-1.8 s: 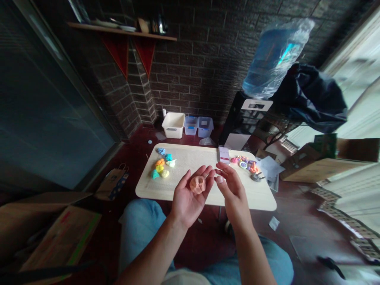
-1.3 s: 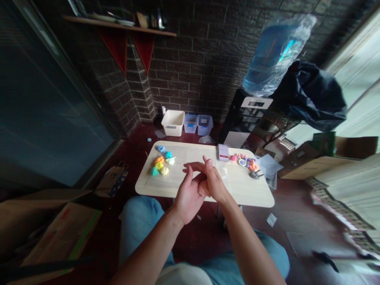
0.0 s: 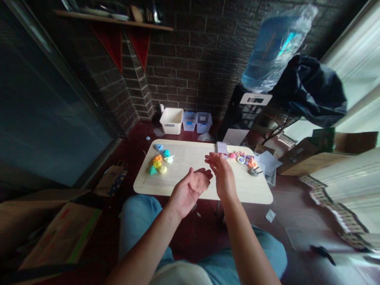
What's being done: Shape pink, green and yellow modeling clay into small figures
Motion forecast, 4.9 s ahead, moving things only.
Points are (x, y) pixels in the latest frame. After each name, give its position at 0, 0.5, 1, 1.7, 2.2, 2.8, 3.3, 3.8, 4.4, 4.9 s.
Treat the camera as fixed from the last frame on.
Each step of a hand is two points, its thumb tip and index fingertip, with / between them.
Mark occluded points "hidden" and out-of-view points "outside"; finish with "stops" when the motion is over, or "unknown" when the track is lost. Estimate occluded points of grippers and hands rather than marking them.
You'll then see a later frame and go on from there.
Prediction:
pink modeling clay: (199, 182) (199, 191) (203, 190) (196, 177) (198, 178) (194, 184) (194, 187) (194, 189) (191, 183) (188, 181)
left hand: (195, 167)/(207, 168) (196, 166)/(212, 168) (203, 174)/(211, 170) (198, 173)/(196, 169) (200, 173)/(197, 171) (193, 154)/(214, 160) (192, 162)/(206, 166) (192, 158)/(209, 163) (189, 159)/(203, 157) (182, 167)/(192, 161)
right hand: (220, 155)/(207, 156) (199, 161)/(186, 169) (217, 158)/(198, 167) (201, 175)/(201, 183) (203, 175)/(203, 179) (197, 147)/(188, 156) (196, 161)/(193, 181) (200, 153)/(189, 173) (217, 143)/(195, 148) (185, 168)/(183, 183)

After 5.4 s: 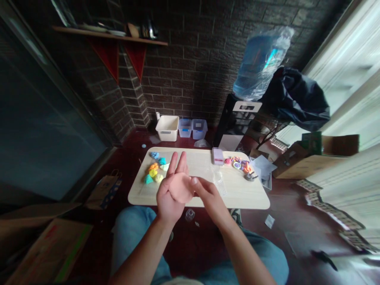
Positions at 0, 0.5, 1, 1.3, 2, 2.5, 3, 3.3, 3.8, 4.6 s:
pink modeling clay: (181, 188) (192, 188) (192, 195) (190, 185) (194, 187) (193, 186) (192, 187) (193, 191) (195, 183) (199, 182)
left hand: (176, 172)/(179, 154) (192, 181)/(193, 175) (192, 188)/(195, 180) (186, 180)/(188, 172) (192, 179)/(195, 176) (189, 175)/(191, 173) (195, 175)/(196, 175) (196, 178)/(197, 174) (193, 173)/(195, 173) (188, 170)/(193, 163)
right hand: (193, 176)/(187, 180) (193, 182)/(192, 183) (195, 185)/(194, 194) (192, 190)/(191, 188) (197, 184)/(196, 187) (195, 184)/(194, 182) (197, 181)/(198, 191) (200, 179)/(197, 184) (196, 179)/(201, 188) (202, 175)/(206, 184)

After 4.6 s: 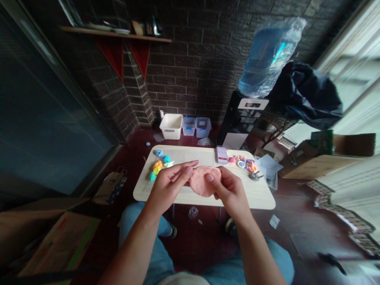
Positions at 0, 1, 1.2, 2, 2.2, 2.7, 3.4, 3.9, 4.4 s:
pink modeling clay: (204, 180) (205, 177) (203, 177) (202, 181) (202, 180) (201, 184) (203, 189) (201, 188) (204, 186)
left hand: (193, 168)/(199, 161) (203, 172)/(199, 182) (202, 173)/(199, 180) (202, 172)/(202, 173) (201, 176)/(201, 175) (200, 178)/(199, 182) (201, 185)/(200, 187) (198, 175)/(200, 176) (203, 181)/(200, 188)
right hand: (207, 174)/(211, 183) (207, 173)/(208, 184) (207, 174)/(206, 185) (207, 171)/(207, 180) (207, 172)/(205, 173) (203, 179)/(203, 182) (204, 181)/(203, 183) (205, 180)/(202, 182) (207, 180)/(205, 177)

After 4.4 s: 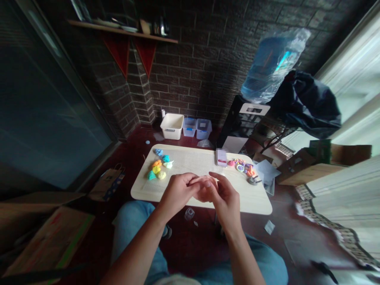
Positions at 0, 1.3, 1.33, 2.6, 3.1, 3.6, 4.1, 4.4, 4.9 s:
left hand: (204, 182)/(200, 189) (203, 180)/(200, 182) (202, 180)/(200, 182) (199, 180)/(191, 194) (205, 180)/(205, 181) (204, 178)/(205, 172) (203, 173)/(201, 174) (203, 178)/(199, 188) (204, 179)/(199, 188)
right hand: (208, 181)/(206, 179) (205, 179)/(203, 186) (205, 179)/(203, 187) (205, 182)/(203, 185) (203, 184)/(202, 190) (208, 184)/(203, 182) (211, 180)/(206, 182) (209, 179)/(207, 178) (208, 180)/(207, 188)

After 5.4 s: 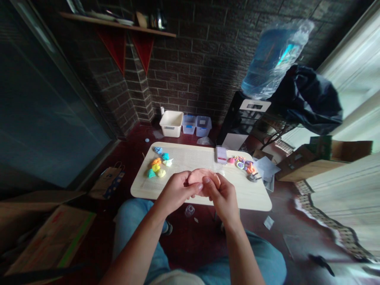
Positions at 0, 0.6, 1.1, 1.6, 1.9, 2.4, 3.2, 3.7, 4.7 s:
left hand: (204, 183)/(199, 186) (202, 179)/(199, 185) (198, 176)/(195, 184) (195, 172)/(195, 181) (192, 198)/(192, 159) (195, 186)/(190, 175) (187, 171)/(188, 165) (193, 169)/(194, 167) (190, 179)/(192, 167)
right hand: (205, 178)/(206, 187) (203, 178)/(202, 184) (205, 180)/(203, 174) (202, 196)/(202, 191) (207, 191)/(208, 190) (209, 191)/(211, 186) (206, 188)/(204, 185) (198, 198)/(193, 188) (206, 183)/(201, 179)

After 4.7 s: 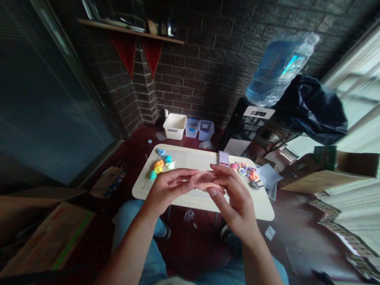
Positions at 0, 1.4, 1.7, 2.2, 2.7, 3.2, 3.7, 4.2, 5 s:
pink modeling clay: (206, 181) (205, 183) (204, 183) (203, 184) (202, 184) stops
left hand: (195, 183)/(197, 172) (196, 180)/(196, 174) (195, 180)/(194, 175) (194, 181)/(197, 178) (194, 180)/(199, 178) (194, 180)/(197, 175) (195, 183)/(200, 179) (194, 183)/(203, 177) (194, 180)/(196, 176)
right hand: (211, 189)/(207, 184) (206, 183)/(203, 180) (205, 185)/(200, 182) (200, 183)/(201, 180) (197, 185)/(199, 181) (202, 183)/(203, 180) (202, 186)/(198, 187) (201, 184)/(205, 179) (202, 185)/(200, 179)

